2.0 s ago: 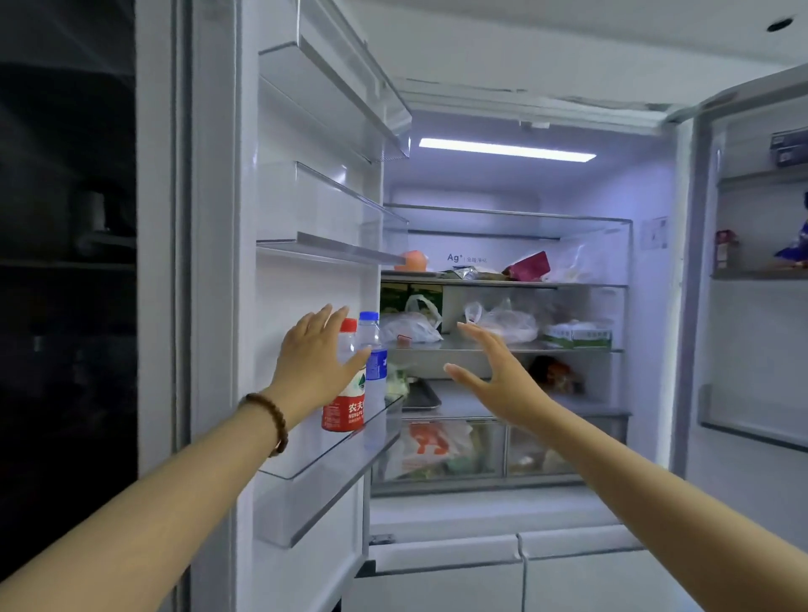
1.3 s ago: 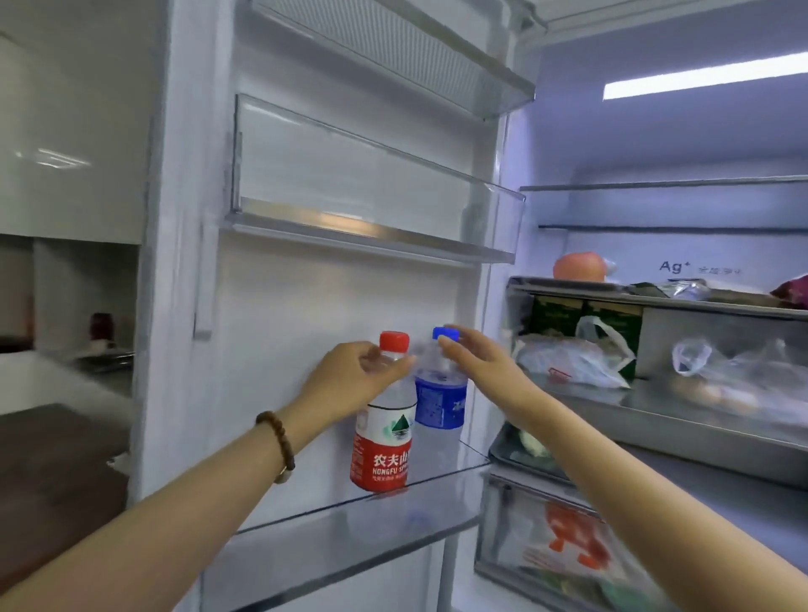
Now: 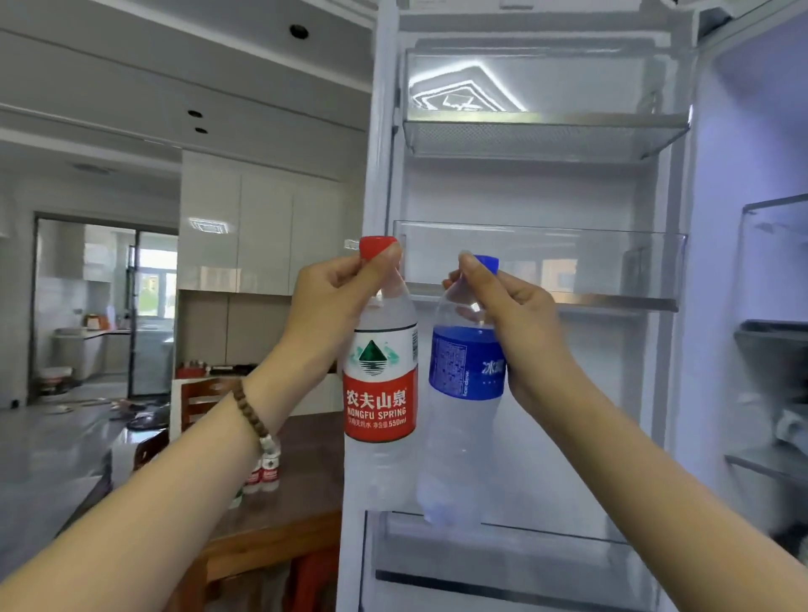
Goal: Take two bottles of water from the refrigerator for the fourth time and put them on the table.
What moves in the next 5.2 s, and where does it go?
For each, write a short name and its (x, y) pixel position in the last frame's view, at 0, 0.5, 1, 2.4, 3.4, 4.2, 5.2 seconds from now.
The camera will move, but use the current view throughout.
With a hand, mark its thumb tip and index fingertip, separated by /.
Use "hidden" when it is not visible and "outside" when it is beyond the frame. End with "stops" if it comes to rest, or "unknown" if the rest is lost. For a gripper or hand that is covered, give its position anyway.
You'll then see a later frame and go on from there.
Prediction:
red-capped water bottle with red label: (380, 382) (83, 412) (122, 426) (250, 437) (252, 448) (250, 449) hidden
blue-capped water bottle with blue label: (463, 394) (202, 420) (190, 424) (271, 441) (268, 447) (266, 445) hidden
left hand: (393, 246)/(400, 273) (127, 304)/(148, 320) (155, 366)/(161, 370) (259, 425)/(258, 425) (258, 441)/(255, 439) (272, 409)/(271, 410) (350, 378)/(380, 364)
right hand: (463, 261)/(453, 280) (187, 310)/(195, 322) (184, 358)/(192, 362) (270, 425)/(277, 425) (264, 441)/(269, 438) (294, 422)/(304, 416) (323, 379)/(340, 335)

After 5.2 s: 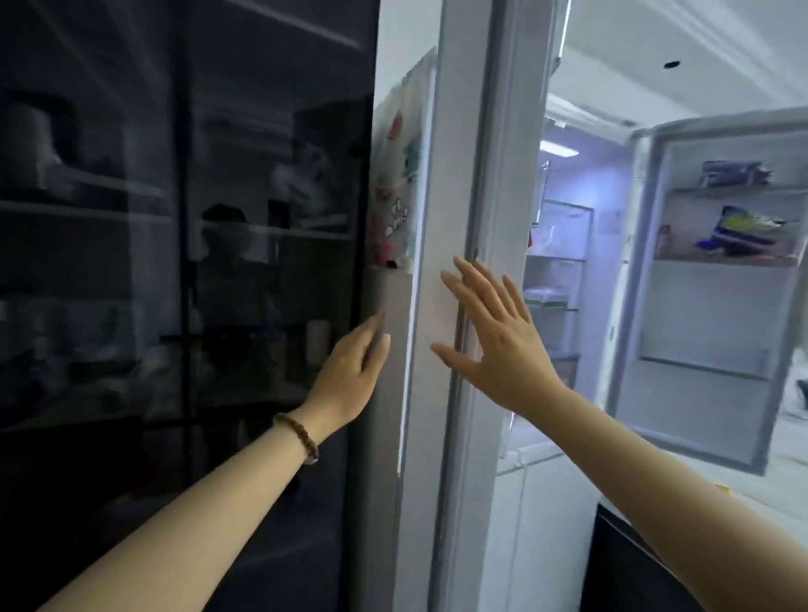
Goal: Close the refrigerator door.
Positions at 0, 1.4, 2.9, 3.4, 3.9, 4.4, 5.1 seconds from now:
white refrigerator door, plain front: (477, 278) (554, 279) (496, 264) (498, 276) stops
white refrigerator door with sticker: (713, 290) (713, 290) (713, 290) (713, 290) (713, 290) (750, 290) (748, 288)
left hand: (389, 335)/(384, 307) (571, 314)/(558, 283) (523, 300)/(516, 280) (605, 325)/(580, 309) (733, 329)/(712, 311) (806, 326)/(787, 308) outside/(778, 290)
right hand: (434, 340)/(447, 272) (605, 322)/(635, 287) (534, 302)/(542, 281) (635, 317)/(637, 296) (787, 320)/(793, 297) outside/(790, 311) (807, 319)/(796, 308)

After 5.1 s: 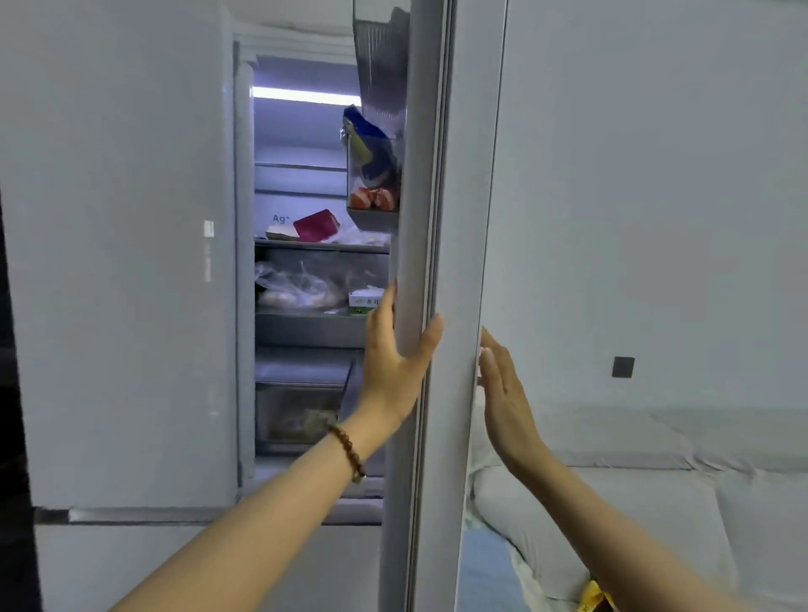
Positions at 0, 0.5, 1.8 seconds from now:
white refrigerator door with sticker: (436, 278) (316, 255) (356, 265)
left hand: (446, 319)/(397, 276) (244, 309)/(233, 278) (250, 298)/(242, 271)
right hand: (483, 346)/(471, 320) (282, 326)/(298, 294) (274, 304)/(274, 280)

